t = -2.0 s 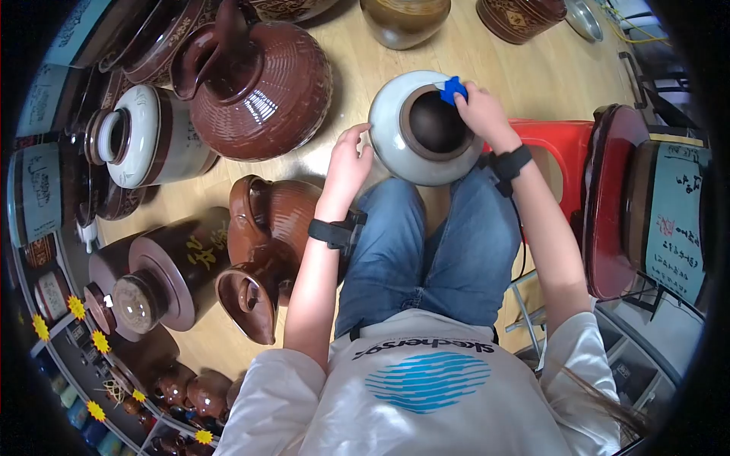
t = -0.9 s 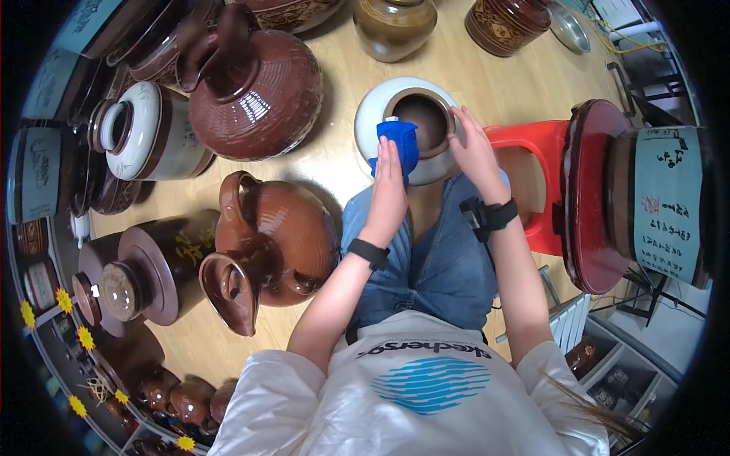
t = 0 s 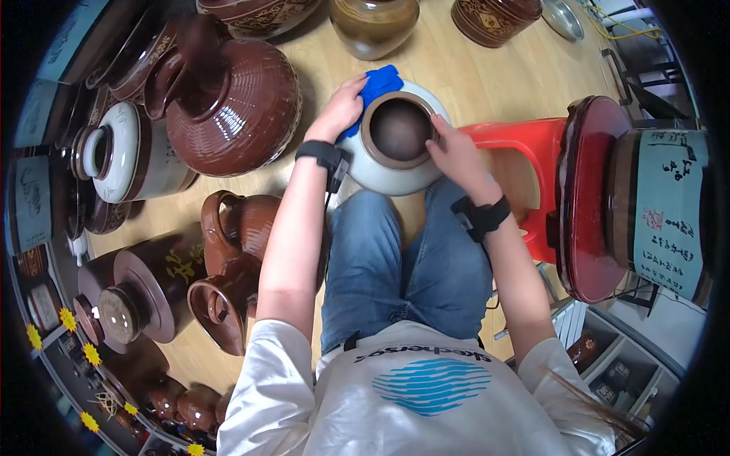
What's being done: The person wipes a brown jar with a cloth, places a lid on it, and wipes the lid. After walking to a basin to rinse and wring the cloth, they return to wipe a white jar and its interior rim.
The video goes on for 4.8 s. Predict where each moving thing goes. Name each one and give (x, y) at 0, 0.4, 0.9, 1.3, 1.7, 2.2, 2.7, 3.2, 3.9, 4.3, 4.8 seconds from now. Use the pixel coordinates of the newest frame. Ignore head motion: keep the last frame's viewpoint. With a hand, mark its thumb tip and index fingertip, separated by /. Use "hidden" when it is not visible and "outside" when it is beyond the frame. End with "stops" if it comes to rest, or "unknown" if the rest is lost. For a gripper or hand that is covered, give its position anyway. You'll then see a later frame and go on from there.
blue cloth: (376, 89) (392, 85) (368, 87) (413, 84) (443, 146) (460, 180) (493, 179) (451, 154) (432, 168) (440, 180) (436, 178)
left hand: (356, 96)/(368, 76) (389, 77)/(400, 63) (338, 96)/(349, 88) (359, 110)/(363, 99) (383, 137)/(369, 109) (390, 166)/(371, 97) (390, 167)/(370, 97) (419, 175)/(437, 134) (376, 138)/(370, 95) (403, 174)/(403, 125) (432, 107)/(425, 68)
right hand: (431, 141)/(434, 115) (415, 88)/(403, 76) (377, 90)/(367, 87) (427, 102)/(420, 91) (440, 157)/(446, 140) (479, 180)/(480, 159) (512, 183)/(510, 160) (444, 162)/(436, 137) (423, 190)/(426, 165) (440, 199)/(442, 178) (436, 195)/(435, 178)

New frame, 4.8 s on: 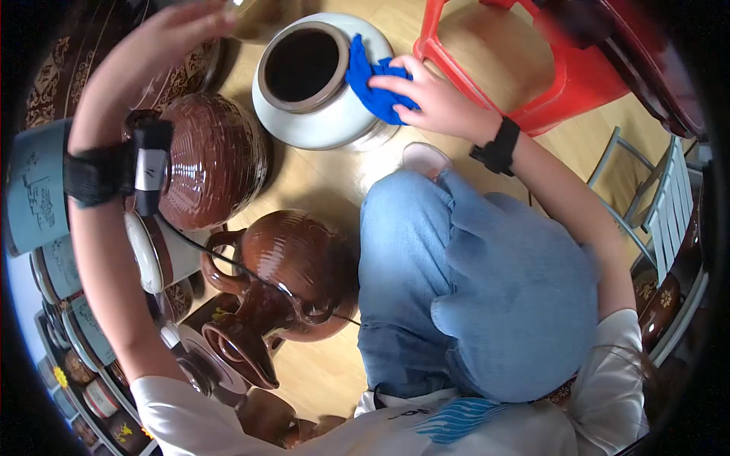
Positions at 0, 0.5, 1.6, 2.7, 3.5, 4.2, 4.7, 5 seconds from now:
blue cloth: (379, 84) (373, 96) (410, 96) (406, 69) (354, 10) (351, 10) (352, 19) (365, 33)
left hand: (228, 24)/(223, 4) (312, 89)/(303, 20) (311, 121)/(294, 20) (310, 116)/(292, 19) (302, 107)/(290, 21) (299, 74)/(275, 18) (266, 72)/(243, 62) (265, 72)/(248, 58)
right hand: (399, 106)/(373, 85) (399, 113)/(372, 96) (410, 94)/(407, 84) (403, 63)/(400, 68) (354, 21)/(353, 15) (344, 10)/(354, 11) (349, 15)/(353, 27) (359, 29)/(359, 40)

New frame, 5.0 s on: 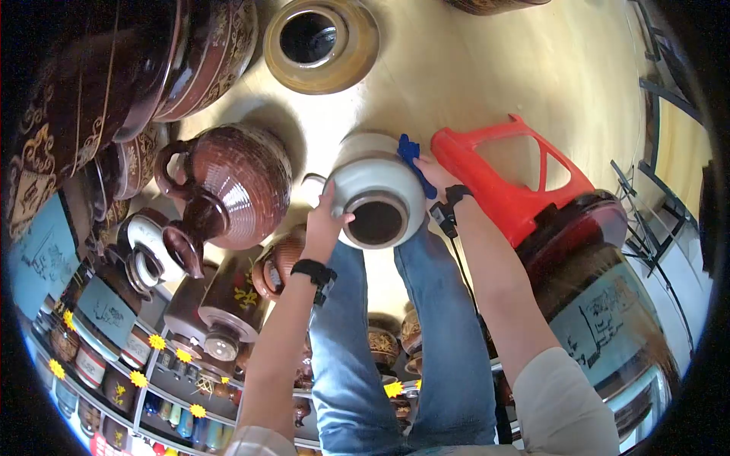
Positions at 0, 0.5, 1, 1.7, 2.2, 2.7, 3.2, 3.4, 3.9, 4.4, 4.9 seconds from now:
blue cloth: (413, 160) (404, 142) (391, 140) (362, 151) (344, 166) (414, 211) (466, 332) (475, 367) (480, 403) (483, 432) (484, 455)
left hand: (351, 218)/(329, 178) (350, 218)/(330, 179) (351, 216)/(329, 179) (345, 215)/(325, 176) (323, 181)/(323, 161) (276, 354)/(277, 352) (275, 422)/(271, 416) (270, 428)/(265, 422) (257, 437)/(255, 434) (246, 437)/(247, 437) (223, 424)/(227, 428)
right hand: (412, 159)/(405, 158) (405, 141)/(402, 142) (393, 143)/(386, 144) (379, 164)/(375, 159) (364, 174)/(347, 158) (425, 232)/(423, 210) (472, 354)/(475, 332) (476, 385)/(482, 370) (476, 428)/(481, 422) (484, 443)/(489, 437) outside/(488, 455)

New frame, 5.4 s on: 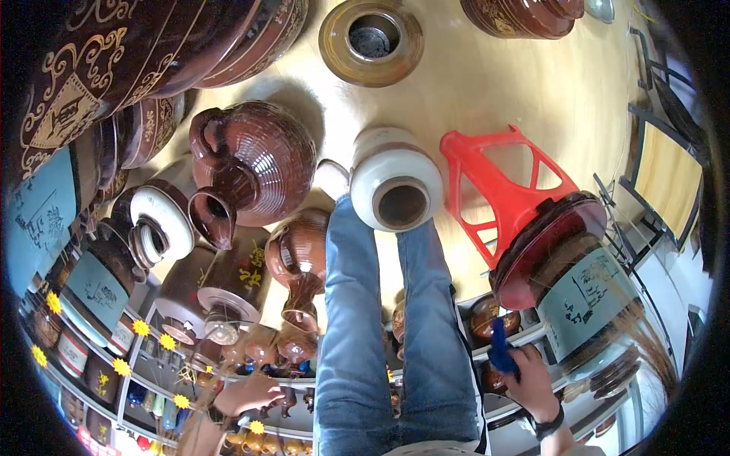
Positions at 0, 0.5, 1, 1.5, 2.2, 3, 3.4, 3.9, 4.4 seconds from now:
blue cloth: (501, 352) (433, 160) (402, 155) (407, 139) (405, 134) (397, 125) (394, 127) (378, 152) (391, 153)
left hand: (283, 388)/(275, 386) (346, 159)/(348, 153) (402, 158)/(408, 140) (400, 137)/(397, 138) (394, 132)/(400, 127) (385, 123)/(390, 118) (379, 129)/(383, 125) (363, 162)/(366, 151) (368, 165)/(385, 149)
right hand: (510, 375)/(512, 356) (448, 182)/(443, 162) (409, 168)/(400, 150) (406, 140)/(403, 131) (412, 137)/(402, 126) (407, 126)/(403, 122) (404, 130)/(398, 125) (396, 152)/(385, 143) (455, 215)/(449, 213)

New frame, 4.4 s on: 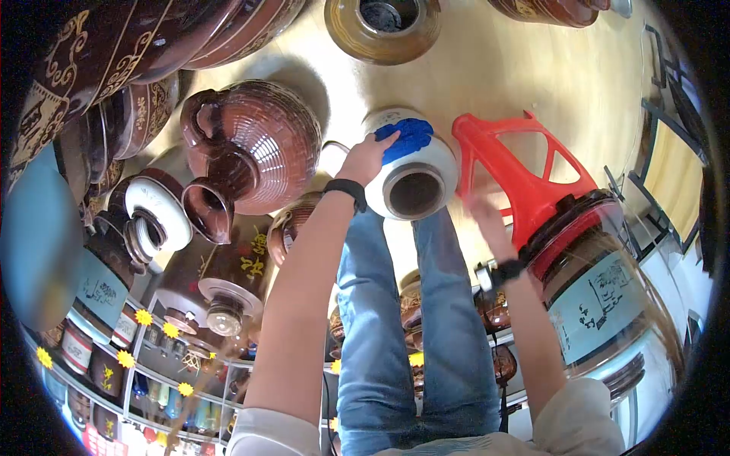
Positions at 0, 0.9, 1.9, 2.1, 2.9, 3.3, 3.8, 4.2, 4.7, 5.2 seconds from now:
blue cloth: (405, 138) (405, 138) (404, 136) (404, 136) (404, 135) (403, 134) (396, 138) (387, 130) (389, 120) (388, 111)
left hand: (379, 151)/(399, 133) (381, 150)/(399, 132) (381, 148)/(399, 131) (380, 148)/(399, 130) (380, 147)/(397, 129) (379, 148)/(395, 128) (382, 152)/(392, 131) (381, 137)/(384, 127) (378, 124)/(383, 113) (378, 114)/(383, 109)
right hand: (471, 207)/(465, 203) (488, 392)/(486, 391) (516, 365)/(504, 365) (505, 380)/(502, 387) (495, 411)/(492, 415) (517, 377)/(513, 375) (416, 142)/(406, 128) (391, 128)/(383, 122) (400, 123)/(387, 113) (396, 110)/(389, 108)

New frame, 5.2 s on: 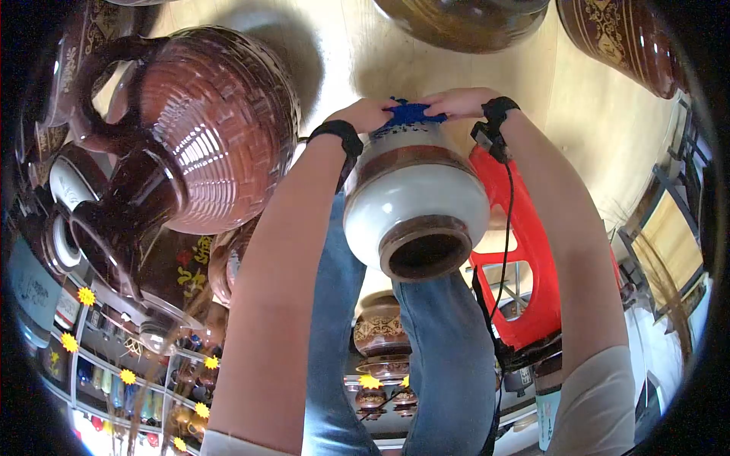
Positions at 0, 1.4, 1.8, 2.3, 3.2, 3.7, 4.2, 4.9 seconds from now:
blue cloth: (408, 115) (366, 195) (355, 162) (353, 136) (353, 134) (342, 180) (340, 211) (331, 189)
left hand: (392, 116)/(400, 108) (353, 210)/(350, 182) (346, 175)/(348, 160) (344, 151)/(349, 136) (347, 149)/(350, 133) (342, 195)/(341, 174) (356, 242)/(328, 210) (338, 203)/(335, 182)
right hand: (424, 118)/(410, 111) (401, 196)/(366, 172) (368, 161)/(354, 152) (359, 133)/(354, 130) (361, 130)/(353, 126) (350, 186)/(337, 179) (364, 217)/(335, 194) (328, 194)/(325, 187)

